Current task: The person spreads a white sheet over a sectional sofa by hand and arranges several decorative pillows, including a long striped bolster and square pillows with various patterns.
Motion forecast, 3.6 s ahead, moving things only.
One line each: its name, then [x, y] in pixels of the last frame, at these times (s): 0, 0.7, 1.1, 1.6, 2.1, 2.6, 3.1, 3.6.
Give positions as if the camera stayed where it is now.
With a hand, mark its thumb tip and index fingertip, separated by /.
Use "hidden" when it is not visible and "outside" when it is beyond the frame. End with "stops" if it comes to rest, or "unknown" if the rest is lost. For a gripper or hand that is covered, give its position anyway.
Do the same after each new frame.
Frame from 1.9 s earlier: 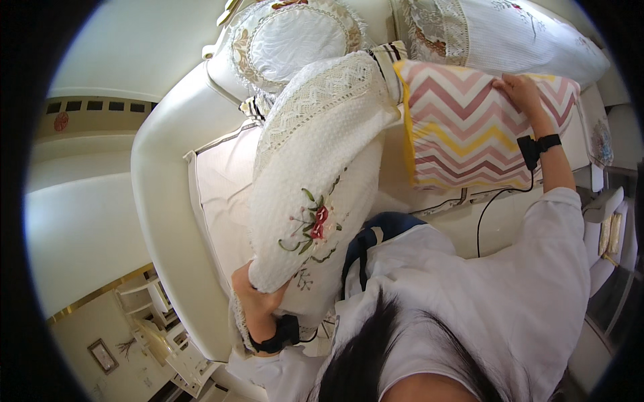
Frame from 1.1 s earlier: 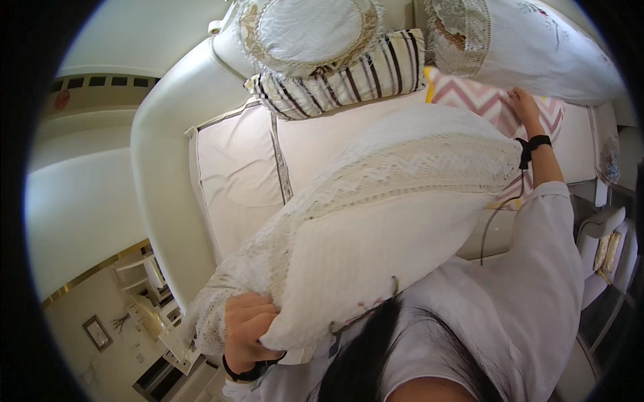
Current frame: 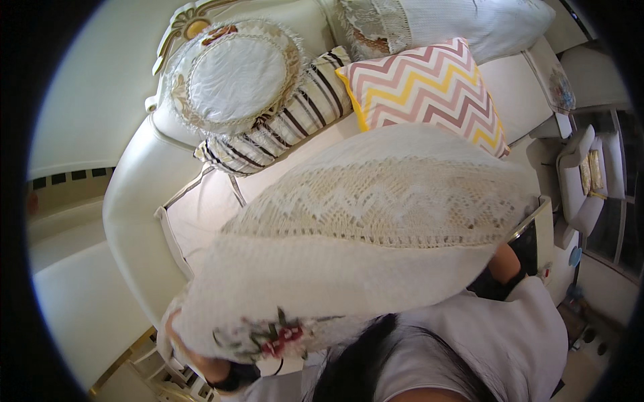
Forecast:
white embroidered pillow with lace trim: [352, 236] [334, 152] [323, 163] stops
white embroidered pillow with lace trim: hidden [303, 376] [303, 376] [303, 376] [290, 383] [254, 383] [239, 335] [346, 141]
left hand: [192, 330]/[178, 308] [305, 255]/[292, 250] [311, 375]/[309, 377] outside outside outside outside [314, 211]/[282, 187]
right hand: [451, 194]/[443, 191] [402, 78]/[403, 76] [306, 217]/[299, 211] [301, 332]/[297, 329] [304, 347]/[303, 343] [287, 320]/[292, 316] [339, 280]/[326, 279] [475, 175]/[468, 161]

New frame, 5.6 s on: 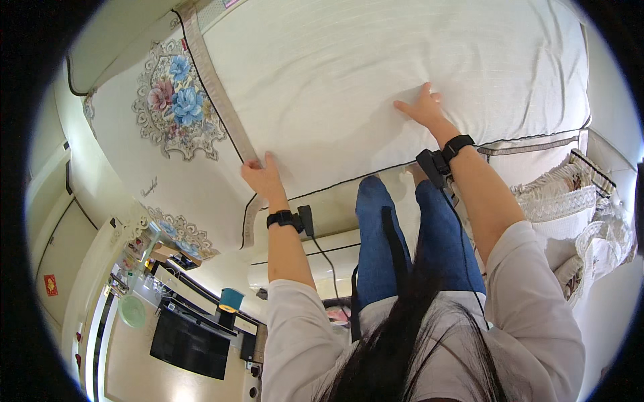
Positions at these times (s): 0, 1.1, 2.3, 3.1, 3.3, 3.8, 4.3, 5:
white sofa sheet with dark trim: [387, 85] [387, 85] [387, 85] [468, 65] [491, 69] [539, 77] [545, 70] [463, 158]
floral embroidered armrest cover: [171, 131] [162, 149] [167, 177] stops
left hand: [257, 160]/[249, 159] [170, 189]/[155, 184] [497, 106]/[511, 82] [494, 101]/[509, 80] [494, 99]/[507, 79] [491, 96]/[500, 76] [507, 88]/[497, 86] [464, 277]/[461, 266]
right hand: [391, 104]/[428, 83] [396, 102]/[439, 84] [568, 109]/[571, 112] [574, 108]/[576, 112] [580, 116]/[580, 116] [556, 115]/[556, 113] [532, 149]/[536, 146] [510, 187]/[497, 179]

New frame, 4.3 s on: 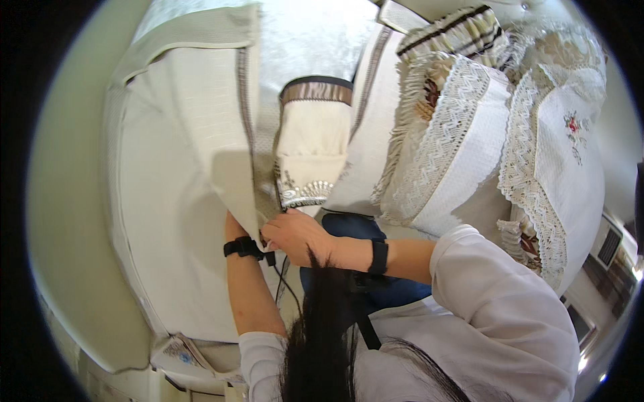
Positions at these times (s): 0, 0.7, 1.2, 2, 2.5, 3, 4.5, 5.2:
white sofa sheet with dark trim: [196, 176] [231, 228] [231, 256] [236, 261] [300, 342] [268, 319] [306, 392] [341, 313]
left hand: [238, 187]/[244, 177] [326, 359]/[320, 352] [371, 385]/[363, 387] [364, 356]/[354, 353] [283, 397]/outside outside outside/[245, 397] [235, 397]/[232, 391]
right hand: [275, 245]/[275, 239] [290, 296]/[296, 277] [309, 303]/[308, 285] [316, 362]/[306, 359] outside unknown

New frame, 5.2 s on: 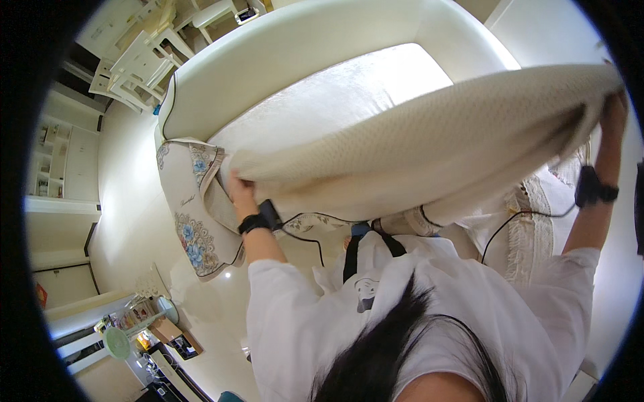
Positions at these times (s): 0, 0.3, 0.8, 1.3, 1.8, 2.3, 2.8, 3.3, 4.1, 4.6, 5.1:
white sofa sheet with dark trim: [402, 156] [350, 141] [344, 163] [335, 140] [307, 163] [307, 163] [307, 163] [307, 163] [307, 163] [307, 163] [302, 173]
floral embroidered armrest cover: [196, 206] [196, 206] [196, 206] [196, 206] [196, 206] [196, 206] [194, 200] [183, 210] [193, 226] [187, 213] [190, 216]
left hand: [233, 169]/[239, 166] [132, 220]/[138, 210] [132, 268]/[135, 255] [181, 111]/[190, 116] [290, 102]/[279, 103] [256, 213]/[257, 215] [230, 225]/[223, 232] [176, 243]/[177, 249] [189, 233]/[180, 237] [190, 231]/[180, 235] [191, 230]/[183, 232]

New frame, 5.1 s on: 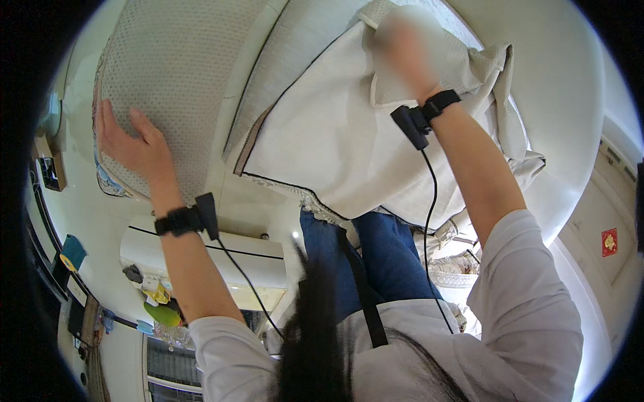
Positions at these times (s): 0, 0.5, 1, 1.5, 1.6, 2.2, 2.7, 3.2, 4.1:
white sofa sheet with dark trim: [377, 131] [393, 126] [361, 124] [386, 118] [386, 118] [388, 140] [395, 148] [408, 145] [422, 146]
floral embroidered armrest cover: [171, 85] [183, 3] stops
left hand: [146, 101]/[122, 92] [261, 139]/[247, 127] [248, 161]/[226, 154] [315, 156]/[303, 145] [353, 158]/[347, 150] [393, 219]/[402, 205] [410, 218]/[416, 213] [415, 215]/[421, 207] [425, 213]/[430, 206]
right hand: [389, 43]/[395, 24] [506, 1]/outside outside [426, 92]/[441, 80] [438, 121]/[454, 112] [460, 198]/[474, 205] [462, 204]/[471, 215] [461, 205]/[462, 210] [496, 222]/[492, 222]

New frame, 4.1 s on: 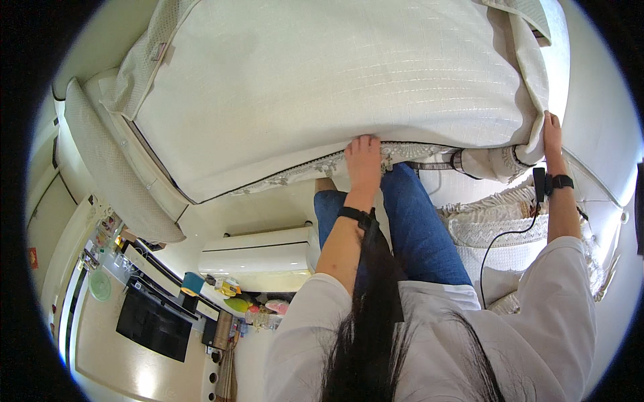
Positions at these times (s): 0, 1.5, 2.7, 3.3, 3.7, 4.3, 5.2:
white sofa sheet with dark trim: [337, 75] [269, 86] [233, 80] [239, 85] [241, 81] [240, 80] [221, 84]
left hand: [374, 152]/[374, 140] [167, 121]/[178, 118] [109, 96]/[112, 91] [120, 96]/[125, 95] [110, 111]/[99, 118] [113, 73]/[108, 76] [134, 64]/[127, 59]
right hand: [544, 108]/[544, 111] outside/[351, 3] outside outside outside outside outside

